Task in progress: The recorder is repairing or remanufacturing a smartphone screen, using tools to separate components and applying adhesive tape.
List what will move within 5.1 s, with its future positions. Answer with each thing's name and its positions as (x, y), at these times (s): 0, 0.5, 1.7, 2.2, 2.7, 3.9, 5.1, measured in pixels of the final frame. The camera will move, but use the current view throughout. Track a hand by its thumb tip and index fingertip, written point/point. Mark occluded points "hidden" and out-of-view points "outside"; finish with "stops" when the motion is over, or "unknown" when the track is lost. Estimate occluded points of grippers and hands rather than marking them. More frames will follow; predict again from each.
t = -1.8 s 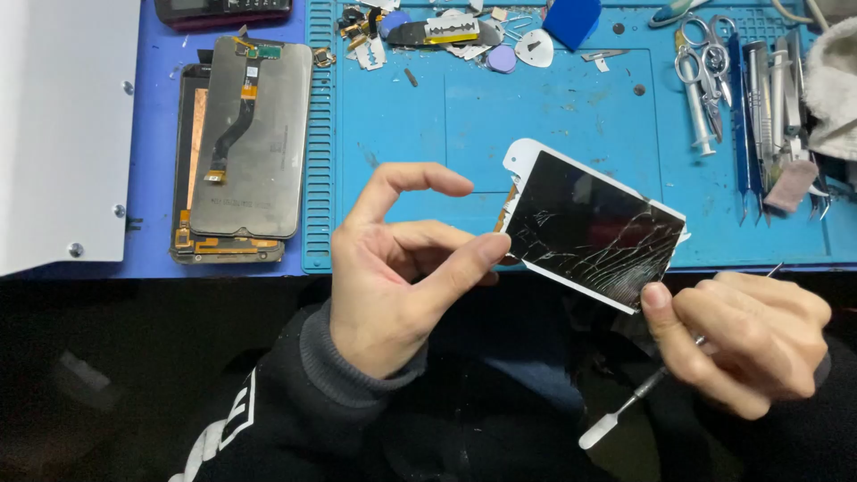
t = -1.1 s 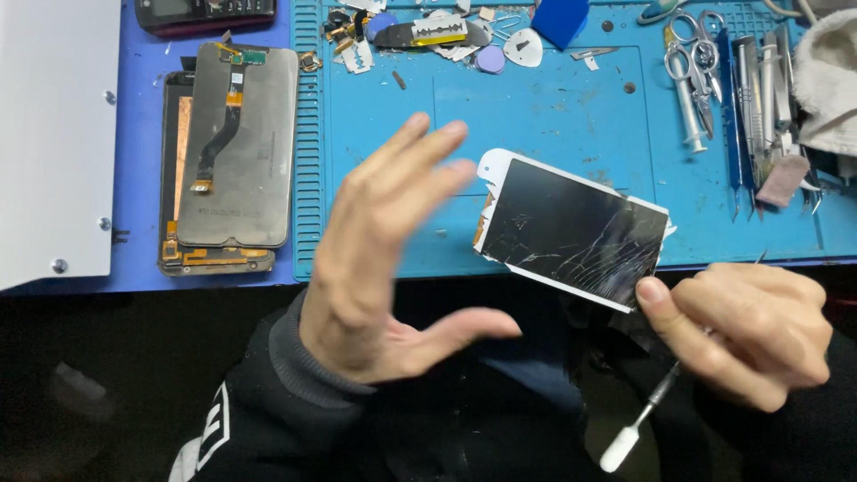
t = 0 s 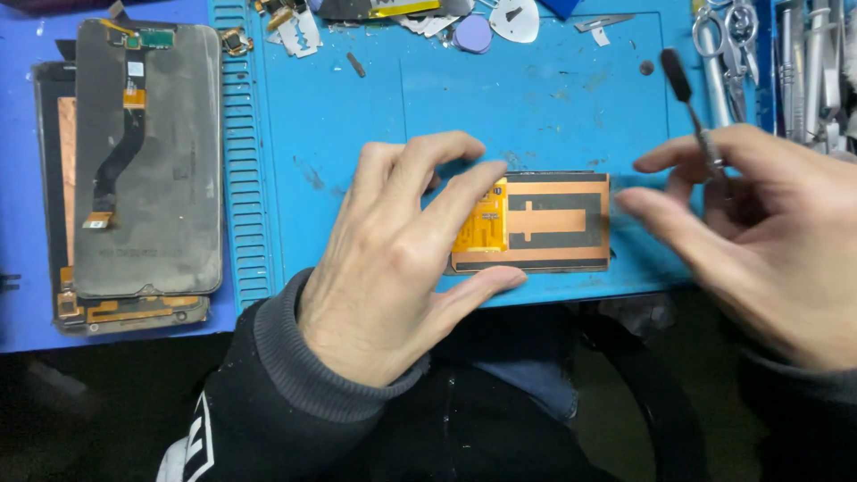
double-ended metal spatula: (714, 163) (805, 182) (729, 197) (744, 202) (703, 185) (663, 174) (765, 142)
left hand: (512, 276)/(499, 164) (592, 253)/(605, 204) (554, 244)/(590, 232) (573, 237)/(582, 231) (575, 227)/(576, 230) (575, 217)/(569, 226) (571, 211)/(571, 207)
right hand: (654, 198)/(658, 163) (835, 154)/(747, 181) (711, 185)/(682, 205) (726, 198)/(686, 212) (675, 185)/(668, 195) (605, 177)/(604, 181) (754, 124)/(727, 131)

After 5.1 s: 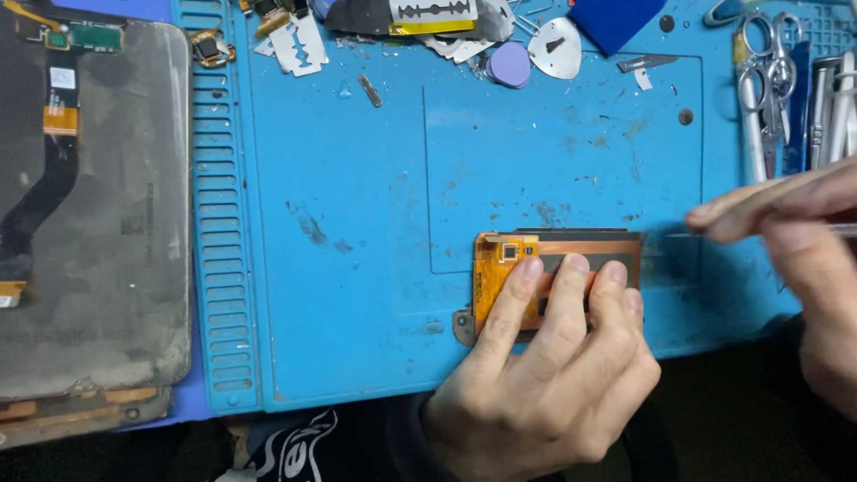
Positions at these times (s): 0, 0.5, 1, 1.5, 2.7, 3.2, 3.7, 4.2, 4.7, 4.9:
cracked phone screen with copper backing: (557, 283) (557, 283) (557, 283) (557, 283) (557, 283) (565, 305) (558, 286) (546, 301) (550, 302) (544, 306)
double-ended metal spatula: (817, 230) (618, 194) (823, 387) (831, 383) (794, 375) (777, 389) (789, 326) (765, 347) (766, 348) (757, 353)
left hand: (622, 300)/(628, 301) (622, 334)/(637, 306) (611, 323)/(651, 316) (615, 324)/(658, 327) (567, 401)/(637, 333) (573, 339)/(598, 305) (596, 342)/(605, 296) (612, 328)/(618, 280) (611, 325)/(617, 278) (606, 316)/(612, 270)
right hand: (810, 211)/(770, 209) (580, 218)/(605, 212) (786, 442)/(806, 455) (813, 387)/(767, 332) (743, 347)/(753, 334) (746, 371)/(755, 363) (769, 323)/(718, 305) (765, 322)/(732, 314) (755, 328)/(745, 319) (736, 328)/(718, 330)

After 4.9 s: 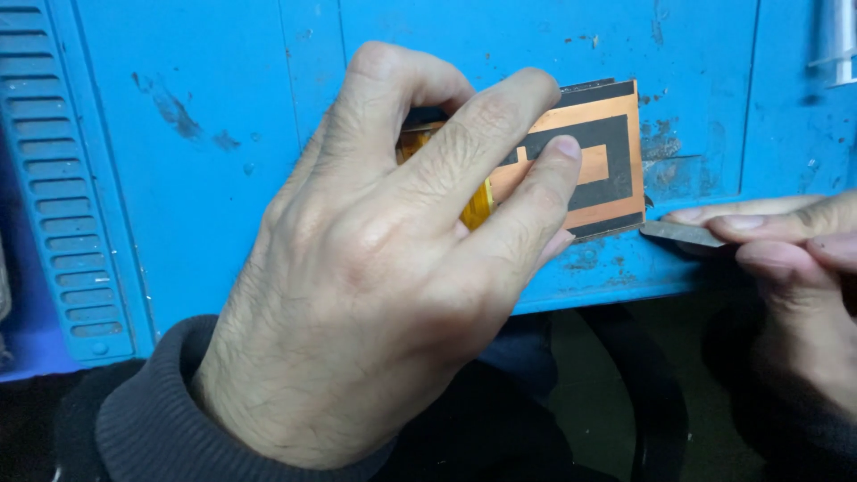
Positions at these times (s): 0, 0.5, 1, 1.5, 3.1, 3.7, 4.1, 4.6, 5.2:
cracked phone screen with copper backing: (517, 173) (515, 175) (520, 153) (517, 133) (563, 109) (542, 153) stops
double-ended metal spatula: (797, 245) (787, 247) outside (855, 39) stops
black curved tweezers: hidden hidden hidden hidden hidden (832, 289) (809, 278) (804, 288) (812, 294)
left hand: (589, 164)/(601, 87) (595, 150)/(607, 71) (582, 213)/(615, 129) (584, 210)/(614, 114) (626, 224)/(683, 96) (599, 315)/(676, 167) (615, 288)/(670, 184) (629, 226)/(678, 169) (647, 210)/(677, 179)
right hand: (771, 226)/(748, 232) (777, 225)/(742, 233) outside outside unknown

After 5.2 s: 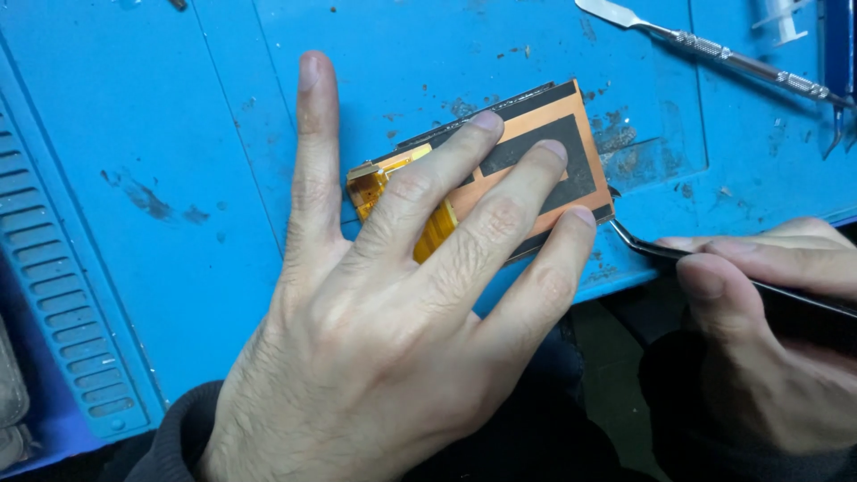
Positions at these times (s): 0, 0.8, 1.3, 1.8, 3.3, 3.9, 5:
black curved tweezers: (750, 283) (745, 298) (734, 318) (675, 403) outside (571, 413) (550, 404)
left hand: (564, 253)/(581, 225) (561, 256)/(586, 224) (570, 254)/(591, 221) (546, 264)/(600, 219) (449, 405)/(467, 401) (411, 435)/(431, 417) (392, 298)/(353, 214)
right hand: (685, 262)/(724, 243) (671, 275)/(715, 263) (654, 290)/(681, 283) (615, 389)/(662, 372) outside/(604, 478) (499, 382)/(531, 358) (508, 350)/(555, 381)

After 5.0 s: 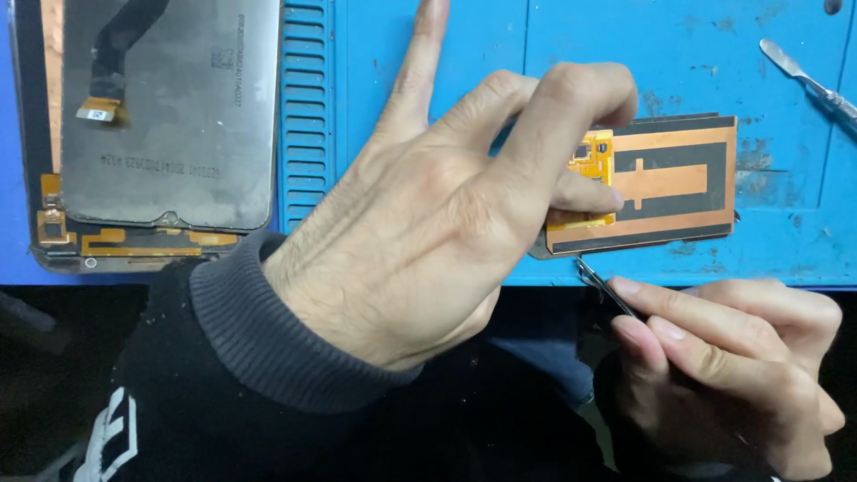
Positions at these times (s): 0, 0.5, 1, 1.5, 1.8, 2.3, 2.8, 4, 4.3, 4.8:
black curved tweezers: (663, 351) (585, 420) (715, 416) (594, 446) (687, 395) (721, 276) (652, 257) (644, 259) (652, 258) (650, 251)
thin black adhesive strip: (580, 269) (473, 336) hidden hidden hidden hidden hidden hidden hidden hidden
left hand: (570, 207)/(620, 98) (560, 201)/(602, 122) (618, 397)/(646, 314) (477, 385)/(501, 371) (269, 285)/(248, 313) (274, 386)/(268, 378) (368, 411)/(398, 383) (423, 267)/(435, 267) (420, 264)/(435, 266) (413, 265)/(426, 268)
right hand: (624, 301)/(676, 328) (531, 399)/(553, 369) (668, 399)/(693, 379) (564, 434)/(568, 407) (654, 401)/(676, 373) (731, 295)/(756, 264) (656, 255)/(668, 226) (634, 242)/(612, 249) (642, 271)/(610, 263) (637, 254)/(592, 245)

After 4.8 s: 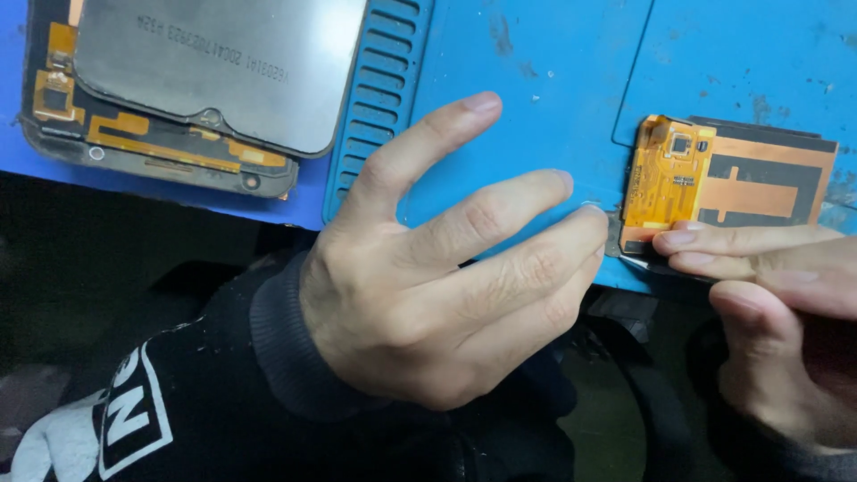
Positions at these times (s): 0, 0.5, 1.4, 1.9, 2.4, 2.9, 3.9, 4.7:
black curved tweezers: (750, 283) (747, 290) (746, 295) (735, 293) (742, 302) (740, 287) (760, 250) (751, 259)
left hand: (580, 244)/(586, 251) (580, 236)/(579, 254) (582, 240)/(574, 253) (573, 237)/(574, 250) (574, 240)/(586, 242) (576, 245)/(590, 234) (585, 257)/(554, 263) (590, 256)/(565, 253)
right hand: (737, 283)/(676, 264) (724, 276)/(679, 260) (740, 286)/(739, 279) (715, 282)/(687, 254) (716, 293)/(683, 268) (698, 264)/(682, 252) (777, 248)/(787, 220) (717, 272)/(748, 244)

